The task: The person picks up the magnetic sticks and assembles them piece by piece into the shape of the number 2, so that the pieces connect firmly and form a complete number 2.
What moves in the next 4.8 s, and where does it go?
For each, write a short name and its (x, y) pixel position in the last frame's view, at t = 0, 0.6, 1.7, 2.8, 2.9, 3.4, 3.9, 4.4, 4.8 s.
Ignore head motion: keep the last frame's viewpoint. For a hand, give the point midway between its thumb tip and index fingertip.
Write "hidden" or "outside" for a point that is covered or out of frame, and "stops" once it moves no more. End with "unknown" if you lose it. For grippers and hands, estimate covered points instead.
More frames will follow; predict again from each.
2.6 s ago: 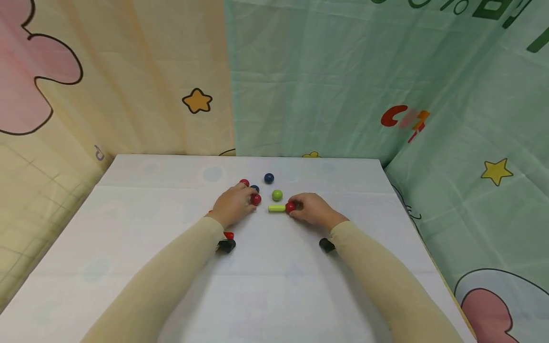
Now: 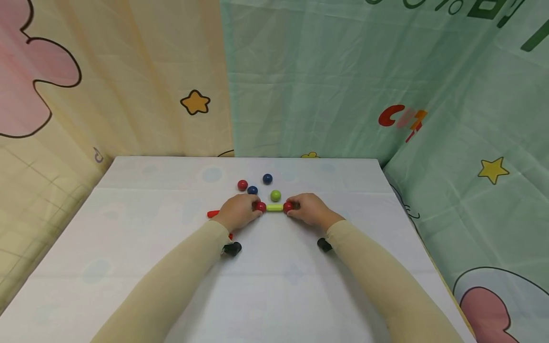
red magnetic stick: (214, 213) (214, 213) (214, 213) (214, 213) (214, 213) (215, 213) (216, 214) (217, 211) (232, 211)
left hand: (258, 210) (258, 210) (258, 210) (258, 209) (257, 209) (243, 206) (211, 216) (211, 215) (226, 219)

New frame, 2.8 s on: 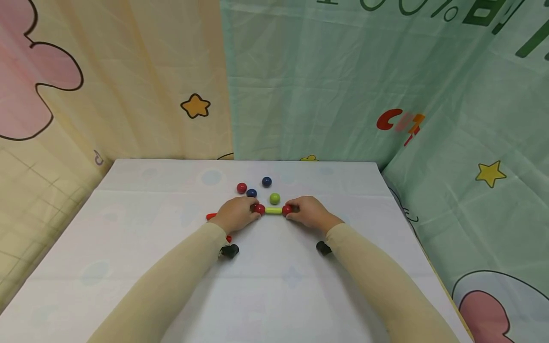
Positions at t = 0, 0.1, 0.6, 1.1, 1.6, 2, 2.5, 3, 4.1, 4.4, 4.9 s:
red magnetic stick: (211, 216) (211, 216) (213, 216) (216, 216) (217, 213) (231, 213) (255, 222) (272, 223) (278, 219) stops
left hand: (257, 212) (256, 212) (242, 208) (211, 218) (211, 217) (225, 221) (248, 229) (267, 231) (274, 229) (274, 230) (280, 231)

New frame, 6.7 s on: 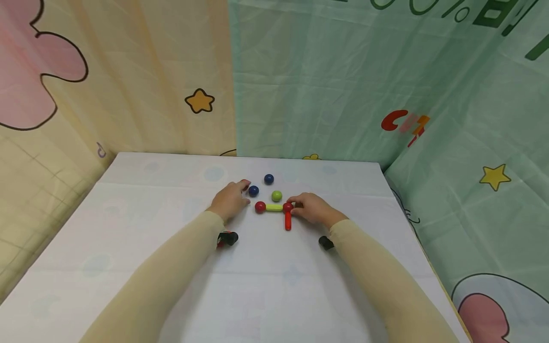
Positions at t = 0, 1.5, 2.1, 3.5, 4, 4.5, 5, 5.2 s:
blue magnetic ball: (253, 191) (251, 199) (246, 210) (282, 232) (286, 233) stops
left hand: (248, 192) (248, 199) (245, 213) (282, 235) (285, 236) stops

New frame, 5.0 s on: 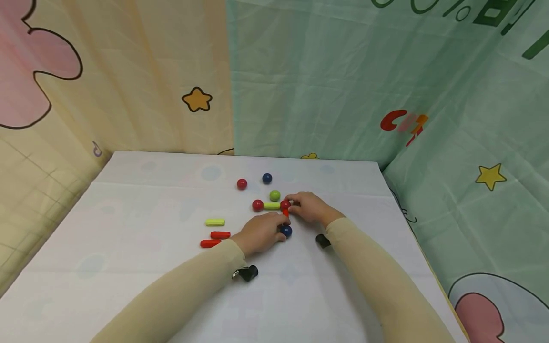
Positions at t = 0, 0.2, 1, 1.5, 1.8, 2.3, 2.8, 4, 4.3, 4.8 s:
yellow-green magnetic stick: (214, 222) (214, 222) hidden hidden (212, 221) (207, 220) (208, 220) (229, 221) (244, 224) (261, 228)
left hand: (286, 233) (284, 232) (246, 219) (225, 221) (212, 225) (206, 225) (206, 226) (227, 225) (242, 226) (260, 231)

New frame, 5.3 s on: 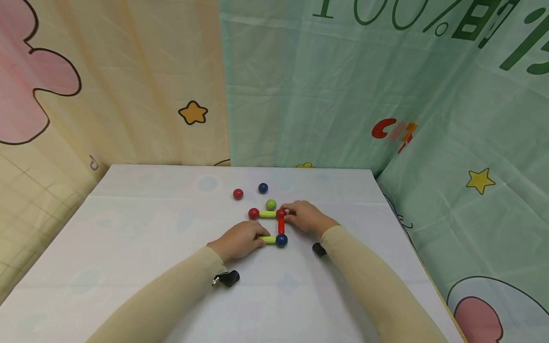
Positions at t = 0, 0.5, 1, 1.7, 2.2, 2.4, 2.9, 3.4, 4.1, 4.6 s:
left hand: (265, 242) (267, 243) (267, 243) (266, 242) (267, 243) (266, 243) (266, 243) (266, 243) (265, 225) (268, 204)
right hand: (279, 216) (280, 216) (280, 216) (280, 217) (280, 217) (280, 217) (280, 216) (281, 218) (277, 243) (278, 243)

